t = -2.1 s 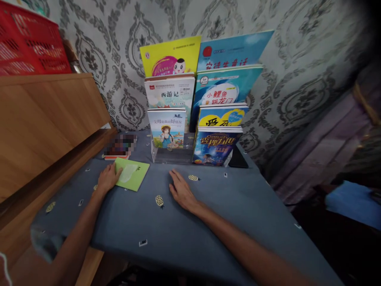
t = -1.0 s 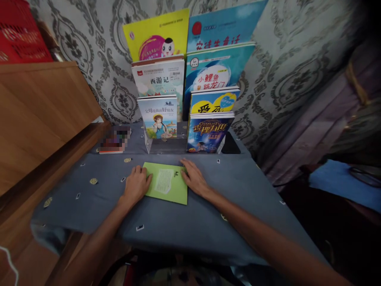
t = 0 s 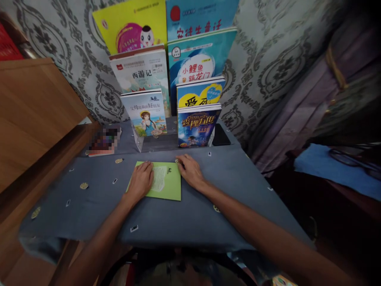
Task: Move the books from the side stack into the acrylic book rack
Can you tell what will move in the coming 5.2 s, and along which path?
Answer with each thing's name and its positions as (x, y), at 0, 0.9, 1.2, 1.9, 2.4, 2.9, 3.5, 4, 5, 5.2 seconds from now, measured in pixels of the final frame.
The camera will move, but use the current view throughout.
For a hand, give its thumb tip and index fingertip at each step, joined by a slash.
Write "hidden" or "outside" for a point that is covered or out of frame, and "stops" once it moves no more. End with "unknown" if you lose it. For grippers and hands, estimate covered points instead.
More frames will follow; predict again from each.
left hand: (152, 171)/(155, 165) (176, 171)/(182, 164) (176, 171)/(183, 166) (175, 184)/(185, 182) (170, 202)/(184, 198) (154, 206)/(167, 198) (126, 205)/(135, 193) (126, 206)/(134, 194) (146, 204)/(142, 191) (161, 206)/(157, 187)
right hand: (179, 163)/(173, 158) (182, 158)/(176, 154) (182, 157)/(176, 153) (180, 159)/(174, 154) (179, 160)/(173, 155) (178, 162)/(172, 159) (175, 165)/(169, 162) (121, 209)/(116, 196) (138, 171)/(133, 167) (141, 170)/(134, 167)

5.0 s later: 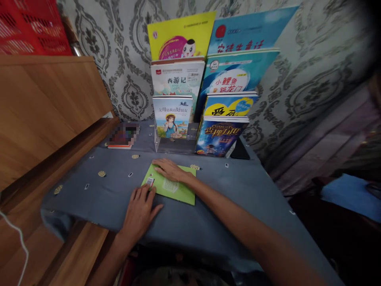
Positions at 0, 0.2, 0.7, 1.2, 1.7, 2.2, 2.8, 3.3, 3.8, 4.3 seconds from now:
small green-backed book with guitar-playing boy cover: (170, 181) (170, 181) (171, 183) (177, 207) (183, 227) (174, 186) (169, 172) (171, 177) stops
left hand: (160, 202)/(157, 188) (174, 206)/(172, 187) (176, 204)/(177, 188) (182, 252)/(184, 211) (182, 248)/(190, 227) (162, 187)/(163, 192) (157, 155)/(158, 159) (155, 165)/(155, 162) (160, 162)/(160, 161) (158, 160)/(160, 161)
right hand: (155, 169)/(150, 165) (156, 168)/(150, 165) (159, 170)/(152, 167) (165, 187)/(155, 181) (169, 199)/(160, 194) (187, 169)/(173, 182) (185, 179)/(181, 182) (182, 180)/(184, 183) (183, 177)/(187, 183) (171, 172)/(166, 166)

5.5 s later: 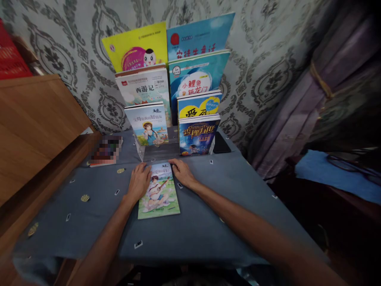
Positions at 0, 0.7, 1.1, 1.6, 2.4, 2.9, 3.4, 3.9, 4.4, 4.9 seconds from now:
small green-backed book with guitar-playing boy cover: (159, 189) (159, 189) (159, 189) (159, 189) (159, 189) (158, 189) (156, 189) (157, 189) (153, 188) (147, 184)
left hand: (150, 172)/(152, 167) (165, 169)/(170, 164) (163, 170)/(169, 164) (163, 169)/(169, 164) (164, 170)/(169, 165) (169, 187)/(174, 181) (168, 225)/(176, 214) (136, 229)/(146, 217) (161, 201)/(163, 195) (169, 181)/(165, 177)
right hand: (173, 166)/(167, 162) (174, 166)/(167, 161) (174, 165)/(167, 160) (174, 170)/(167, 167) (180, 199)/(171, 198) (180, 196)/(171, 196) (182, 192)/(174, 191) (180, 196)/(172, 196) (176, 206)/(166, 206) (174, 186)/(167, 189)

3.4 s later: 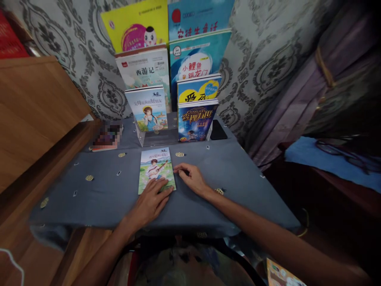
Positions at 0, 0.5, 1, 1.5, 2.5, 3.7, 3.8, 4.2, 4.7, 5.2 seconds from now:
small green-backed book with guitar-playing boy cover: (156, 169) (157, 168) (153, 168) (148, 165) stops
left hand: (166, 198)/(173, 190) (137, 201)/(146, 192) (160, 179)/(162, 174) (168, 163)/(164, 160) (168, 161)/(165, 162) stops
right hand: (179, 172)/(172, 170) (178, 175)/(170, 175) (173, 183)/(164, 183) (172, 167)/(165, 169) (178, 150)/(173, 148) (179, 155)/(173, 149) stops

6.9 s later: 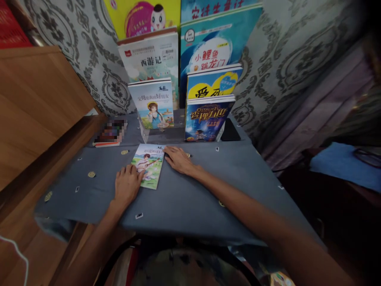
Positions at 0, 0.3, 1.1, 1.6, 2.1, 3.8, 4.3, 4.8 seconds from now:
left hand: (143, 171)/(137, 170) (146, 188)/(148, 175) (145, 185)/(150, 178) (146, 187)/(150, 178) (148, 188)/(151, 181) unknown
right hand: (167, 158)/(162, 153) (166, 158)/(161, 153) (163, 178)/(152, 168) (160, 184)/(149, 179) (161, 180)/(151, 175) (157, 188)/(152, 187) unknown

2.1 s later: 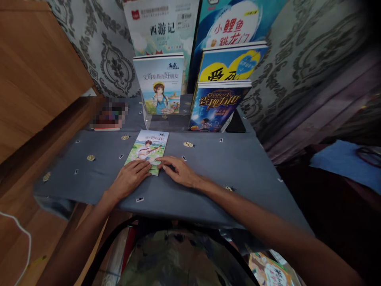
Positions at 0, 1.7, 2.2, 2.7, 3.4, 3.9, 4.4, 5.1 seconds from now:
small green-backed book with guitar-playing boy cover: (147, 151) (147, 151) (147, 151) (147, 151) (151, 156) (150, 146) (151, 143) (150, 147)
right hand: (163, 166)/(154, 160) (160, 173)/(153, 173) unknown

